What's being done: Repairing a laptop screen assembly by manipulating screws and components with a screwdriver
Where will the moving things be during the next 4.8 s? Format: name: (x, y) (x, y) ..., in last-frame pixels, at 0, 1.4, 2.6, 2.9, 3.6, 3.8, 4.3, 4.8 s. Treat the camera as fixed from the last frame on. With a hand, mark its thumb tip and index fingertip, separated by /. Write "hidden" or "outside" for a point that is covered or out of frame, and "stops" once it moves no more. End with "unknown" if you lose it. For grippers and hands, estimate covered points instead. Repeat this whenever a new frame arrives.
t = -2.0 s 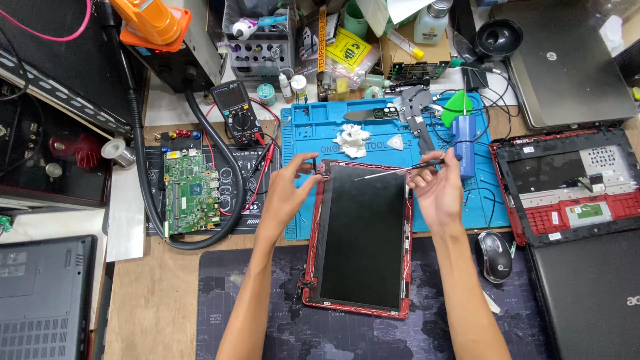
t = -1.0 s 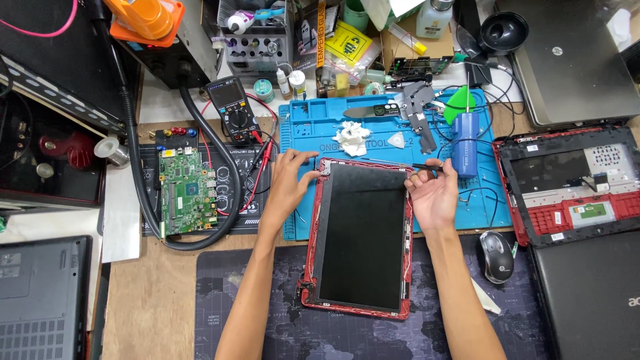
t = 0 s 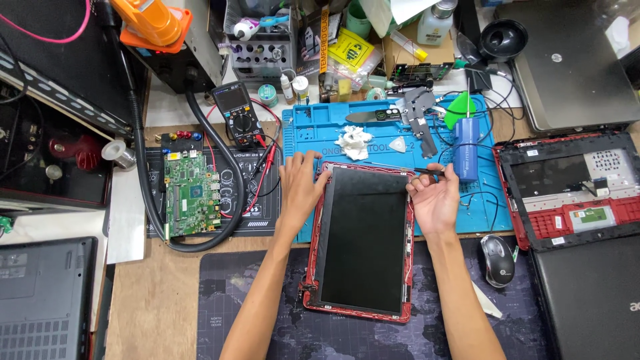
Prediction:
slim screwdriver with dark blue handle: (404, 170) (400, 171) (399, 171) (400, 168) (397, 164) (389, 161) (363, 147) (356, 140)
left hand: (327, 173)/(321, 159) (331, 180)/(329, 174) (331, 183)/(330, 174) (329, 181)/(330, 175) (315, 176)/(319, 162) (312, 174)/(314, 159) (302, 170)/(305, 159) (300, 168)/(307, 160)
right hand: (452, 165)/(430, 167) (450, 166)/(428, 168) (448, 167)/(429, 167) (444, 166)/(425, 165) (407, 169)/(402, 161) (396, 166)/(392, 155) (370, 152)/(371, 144) (361, 144)/(360, 137)

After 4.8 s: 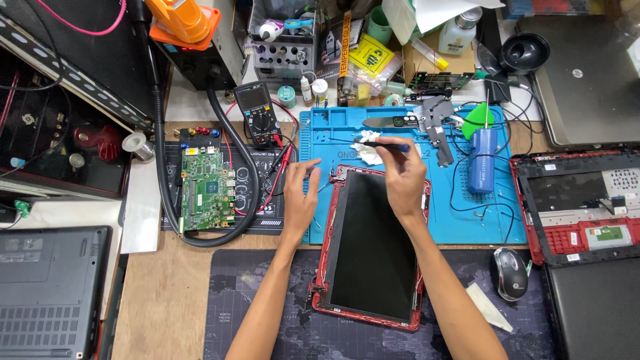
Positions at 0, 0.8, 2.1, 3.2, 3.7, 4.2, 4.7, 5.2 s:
slim screwdriver with dark blue handle: (374, 144) (373, 172) (371, 171) (429, 153) (443, 154) (434, 163) (414, 159) (405, 158)
left hand: (316, 169)/(323, 162) (318, 172)/(319, 165) (312, 169)/(316, 176) (339, 186)/(343, 172) (342, 188)/(346, 179) stops
right hand: (379, 148)/(378, 141) (392, 171)/(395, 163) (391, 170)/(393, 163) (452, 153)/(489, 142) (467, 152)/(517, 151) (455, 161)/(500, 156) (425, 156)/(465, 143) (416, 155)/(454, 140)

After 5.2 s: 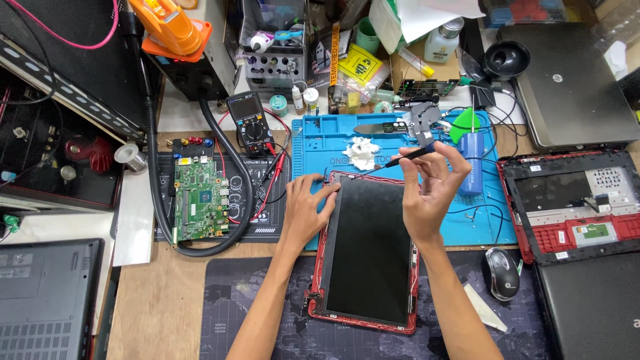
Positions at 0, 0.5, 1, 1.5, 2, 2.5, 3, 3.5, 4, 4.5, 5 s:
slim screwdriver with dark blue handle: (394, 162) (395, 164) (365, 161) (346, 166) (343, 166) stops
right hand: (405, 159)/(440, 143) (406, 161)/(442, 147) (371, 159)/(389, 139) (349, 165)/(356, 147) (347, 164)/(354, 147) (342, 164)/(349, 147) (341, 161)/(351, 149) (343, 155)/(345, 141) (343, 156)/(344, 145) (337, 161)/(344, 152) (341, 159)/(346, 152)

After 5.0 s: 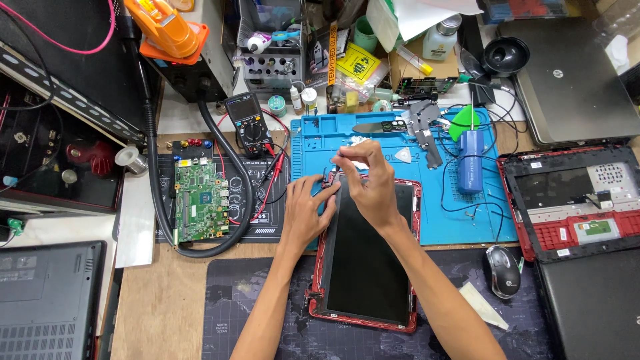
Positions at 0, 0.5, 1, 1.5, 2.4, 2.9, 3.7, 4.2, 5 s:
red-framed laptop screen assembly: (367, 251) (367, 251) (367, 251) (367, 251) (367, 251) (367, 251) (367, 251) (371, 257) (359, 236)
slim screwdriver with dark blue handle: (337, 166) (334, 164) (333, 165) (334, 165) (335, 166) (343, 164) (436, 259) (422, 254) (384, 203)
left hand: (332, 197)/(339, 186) (332, 197)/(339, 186) (332, 197)/(339, 186) (332, 197)/(338, 186) (332, 197)/(340, 187) (332, 197)/(338, 187) (341, 251)/(347, 239) (328, 249)/(334, 241) (333, 278)/(344, 275)
right hand: (339, 159)/(344, 152) (334, 159)/(333, 147) (335, 162)/(338, 152) (330, 165)/(336, 150) (333, 167)/(341, 154) (344, 161)/(355, 151) (430, 230)/(426, 239) (418, 229)/(411, 240) (368, 173)/(369, 189)

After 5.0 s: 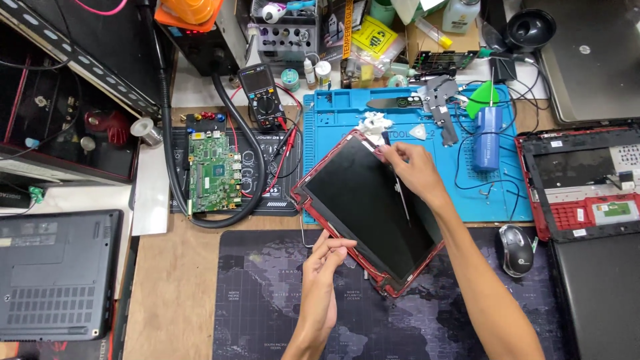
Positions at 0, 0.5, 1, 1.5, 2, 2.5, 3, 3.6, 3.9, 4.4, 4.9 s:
slim screwdriver with dark blue handle: (397, 178) (400, 170) (397, 172) (399, 172) (401, 170) (405, 167) (405, 168) (406, 169) (406, 170) (406, 170) (411, 163)
left hand: (344, 248)/(355, 245) (333, 244)/(341, 230) (320, 129)/(322, 127) (324, 117)/(323, 116) (335, 118)/(333, 124) (348, 171)/(348, 173) (350, 176)/(341, 175) (351, 177)/(344, 176) (352, 177)/(345, 176) (353, 178)/(348, 179) (330, 171)/(335, 155)
right hand: (382, 147)/(382, 165) (417, 137)/(401, 150) (428, 156)/(418, 156) (431, 157)/(420, 156) (434, 158)/(424, 157) (433, 162)/(433, 158) (431, 163)/(432, 159) (431, 164)/(431, 160) (431, 163)/(431, 160) (429, 163)/(431, 161) (437, 158)/(445, 150)

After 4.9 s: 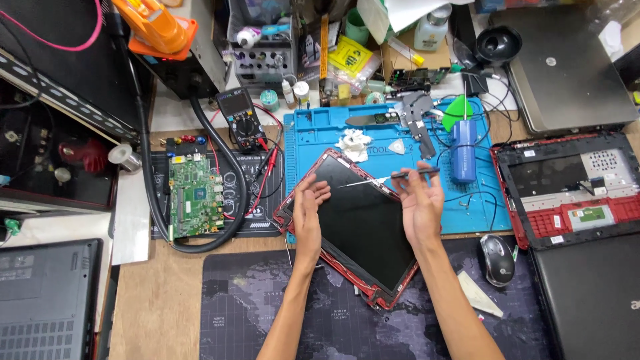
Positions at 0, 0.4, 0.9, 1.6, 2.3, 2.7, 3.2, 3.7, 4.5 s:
slim screwdriver with dark blue handle: (389, 178) (379, 129) (333, 132) (324, 129) (322, 132) (325, 131) (322, 132) (384, 132) (432, 284)
left hand: (308, 190)/(314, 174) (356, 206)/(353, 187) (362, 207)/(355, 183) (362, 208)/(355, 183) (359, 212)/(355, 185) (345, 223)/(346, 204) (342, 221)/(344, 204) (331, 219)/(335, 201) (309, 201)/(305, 183)
right hand: (413, 172)/(420, 164) (385, 126)/(419, 106) (333, 131)/(341, 110) (321, 126)/(328, 109) (319, 122)/(321, 111) (325, 118)/(325, 107) (316, 123)/(321, 112) (373, 134)/(374, 123) (432, 251)/(417, 259)

